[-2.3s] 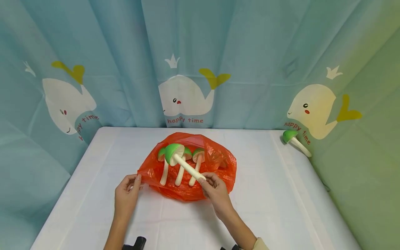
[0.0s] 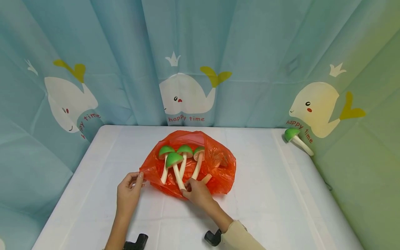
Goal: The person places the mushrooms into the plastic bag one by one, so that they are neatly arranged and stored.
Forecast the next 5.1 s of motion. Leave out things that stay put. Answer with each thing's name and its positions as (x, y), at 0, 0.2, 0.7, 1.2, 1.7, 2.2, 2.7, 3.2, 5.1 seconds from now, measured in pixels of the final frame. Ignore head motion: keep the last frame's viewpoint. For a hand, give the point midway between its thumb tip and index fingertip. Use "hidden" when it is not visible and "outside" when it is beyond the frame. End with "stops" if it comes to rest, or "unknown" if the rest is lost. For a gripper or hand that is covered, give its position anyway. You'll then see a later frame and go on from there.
green-capped toy mushroom: (298, 140) (298, 140) (298, 140) (298, 140) (298, 140) (298, 140) (297, 139) (297, 139) (298, 159)
right hand: (182, 191) (183, 191) (189, 185) (229, 176) (285, 162) (307, 155) (309, 152) (309, 153) (310, 162)

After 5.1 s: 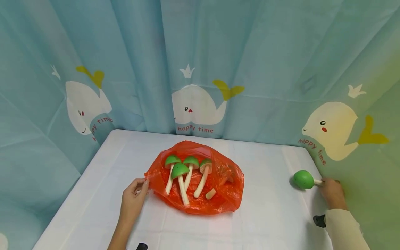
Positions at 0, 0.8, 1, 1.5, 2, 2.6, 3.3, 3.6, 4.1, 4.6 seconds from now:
green-capped toy mushroom: (311, 181) (312, 186) (308, 174) (300, 168) (291, 166) (259, 162) (210, 175) (201, 175) (198, 175) (199, 182)
right hand: (324, 185) (327, 189) (323, 187) (304, 190) (290, 185) (261, 182) (214, 198) (205, 197) (199, 196) (200, 203)

